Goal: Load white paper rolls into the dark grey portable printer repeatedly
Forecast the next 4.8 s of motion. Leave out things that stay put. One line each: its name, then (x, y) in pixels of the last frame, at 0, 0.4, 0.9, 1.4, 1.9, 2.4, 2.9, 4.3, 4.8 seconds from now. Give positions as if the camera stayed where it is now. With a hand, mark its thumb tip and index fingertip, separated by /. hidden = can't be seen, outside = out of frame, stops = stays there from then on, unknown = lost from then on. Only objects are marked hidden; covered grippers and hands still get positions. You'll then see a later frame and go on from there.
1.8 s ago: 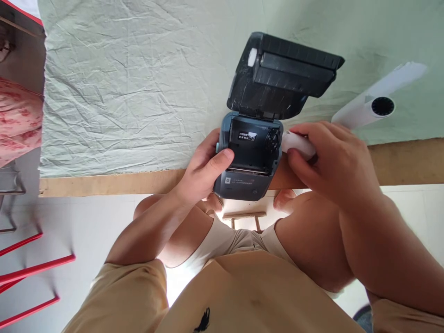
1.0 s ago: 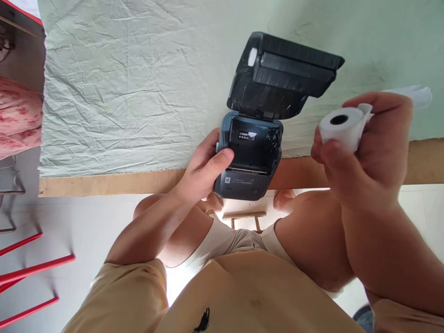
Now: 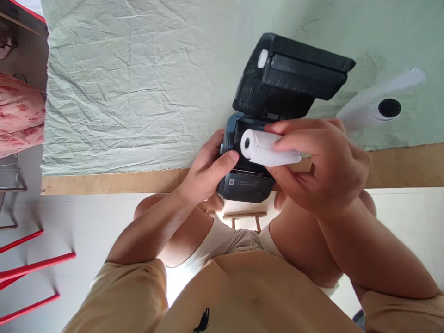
white paper roll with narrow core: (267, 148) (258, 151) (252, 157) (256, 161) (255, 180) (250, 185) (252, 184) (251, 178) (255, 159)
left hand: (222, 155)/(241, 147) (218, 157)/(244, 146) (238, 165)/(243, 126) (238, 196)/(233, 113) (237, 201)/(231, 112) (233, 165)/(247, 125) (216, 135)/(245, 118) (218, 135)/(241, 151) unknown
right hand: (267, 146)/(249, 152) (270, 150)/(262, 168) (257, 177)/(254, 179) (289, 153)/(314, 103) (273, 168)/(269, 128) (264, 163)/(264, 123) (265, 165)/(268, 110) (275, 167)/(277, 141) (272, 159)/(259, 155)

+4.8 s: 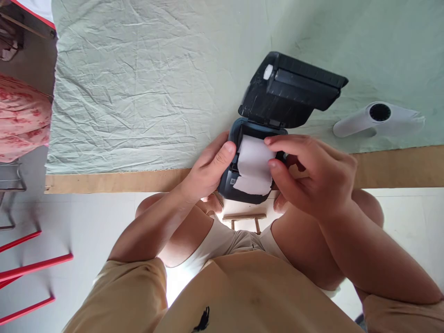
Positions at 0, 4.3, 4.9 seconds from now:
white paper roll with narrow core: (255, 159) (300, 140) (300, 140)
thin white paper roll with wide core: (364, 118) (306, 156) (255, 149)
right hand: (271, 158)/(259, 155) (281, 173)/(295, 166) (262, 150)/(250, 164)

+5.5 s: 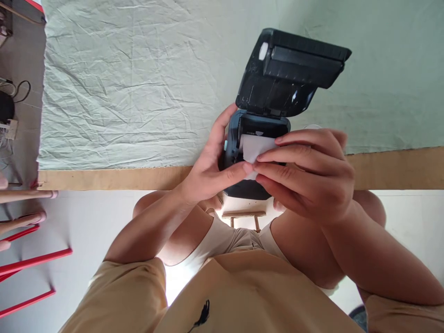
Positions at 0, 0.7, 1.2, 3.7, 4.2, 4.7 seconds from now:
thin white paper roll with wide core: (259, 152) (261, 180) (256, 185) (261, 149) (265, 154) (430, 97)
left hand: (245, 169)/(248, 114) (248, 191)/(241, 107) (245, 163)/(249, 144) (242, 141)/(248, 146) (239, 142)/(252, 149) (236, 134)/(255, 144)
right hand: (257, 169)/(250, 173) (255, 165)/(269, 146) (266, 166)/(299, 195) (283, 138)/(269, 152) (278, 155)/(264, 152) (399, 85)/(378, 86)

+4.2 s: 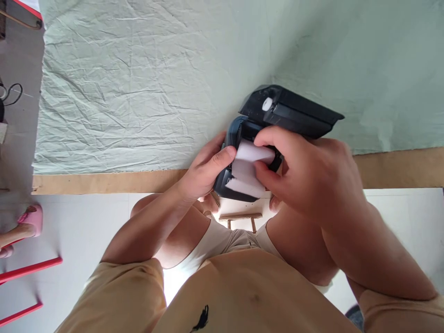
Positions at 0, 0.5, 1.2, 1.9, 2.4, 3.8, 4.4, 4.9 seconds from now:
white paper roll with narrow core: (296, 143) (296, 143) (296, 143) (296, 143) (296, 143) (286, 142) (265, 154) (257, 161)
thin white paper roll with wide core: (254, 157) (387, 110) (337, 125) (348, 115) stops
left hand: (232, 146)/(245, 152) (229, 140)/(247, 147) (206, 128)/(245, 146) (205, 125)/(251, 143) (229, 130)/(248, 147) (238, 148)/(252, 142) (244, 150)/(252, 144) (245, 171)/(233, 114)
right hand: (268, 158)/(256, 155) (370, 97)/(355, 96) (309, 138)/(320, 113) unknown

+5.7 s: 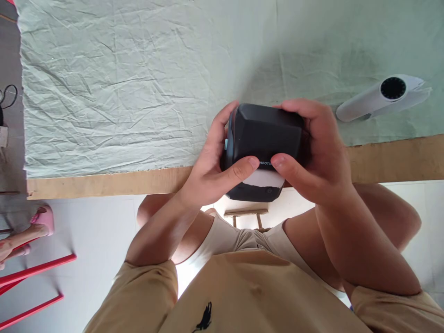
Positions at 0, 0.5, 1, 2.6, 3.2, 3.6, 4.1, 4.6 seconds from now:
dark grey portable printer: (263, 150) (262, 150) (260, 146) (256, 153) (257, 151) (256, 152) stops
white paper roll with narrow core: (264, 179) (262, 177) (259, 176) (345, 138) (311, 121) (315, 123) stops
thin white paper roll with wide core: (373, 99) (373, 99) (373, 99) (373, 99) (373, 99) (373, 99) (367, 108) hidden
left hand: (256, 154)/(242, 101) (249, 156)/(245, 110) (223, 113)/(251, 113) (236, 137)/(251, 142) (228, 133)/(252, 138) (233, 139)/(252, 136) (232, 142)/(249, 139) (230, 145)/(248, 143)
right hand: (263, 162)/(270, 110) (265, 159)/(270, 113) (265, 166)/(276, 102) (311, 144)/(296, 125) (294, 132)/(303, 110) (336, 106)/(380, 64) (326, 113)/(339, 92) (276, 148)/(275, 136)

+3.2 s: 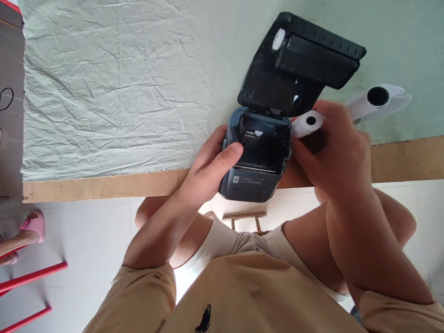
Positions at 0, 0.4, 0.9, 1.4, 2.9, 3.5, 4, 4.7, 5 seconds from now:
thin white paper roll with wide core: (366, 103) (366, 103) (357, 112) (282, 144) (256, 151) (258, 152) (259, 156) (251, 182) (251, 184)
left hand: (231, 135)/(252, 140) (235, 141)/(251, 139) (234, 143)/(249, 141) (232, 146)/(248, 146) (242, 164)/(240, 109) (251, 165)/(240, 108) (252, 179)/(238, 106) (245, 157)/(245, 132) (244, 156)/(250, 130)
right hand: (291, 135)/(299, 115) (330, 111)/(368, 74) (321, 118)/(332, 99) (274, 150)/(273, 138) (257, 169)/(253, 174) (257, 161)/(277, 115) (289, 168)/(310, 99) (267, 150)/(305, 185) (256, 161)/(302, 184)

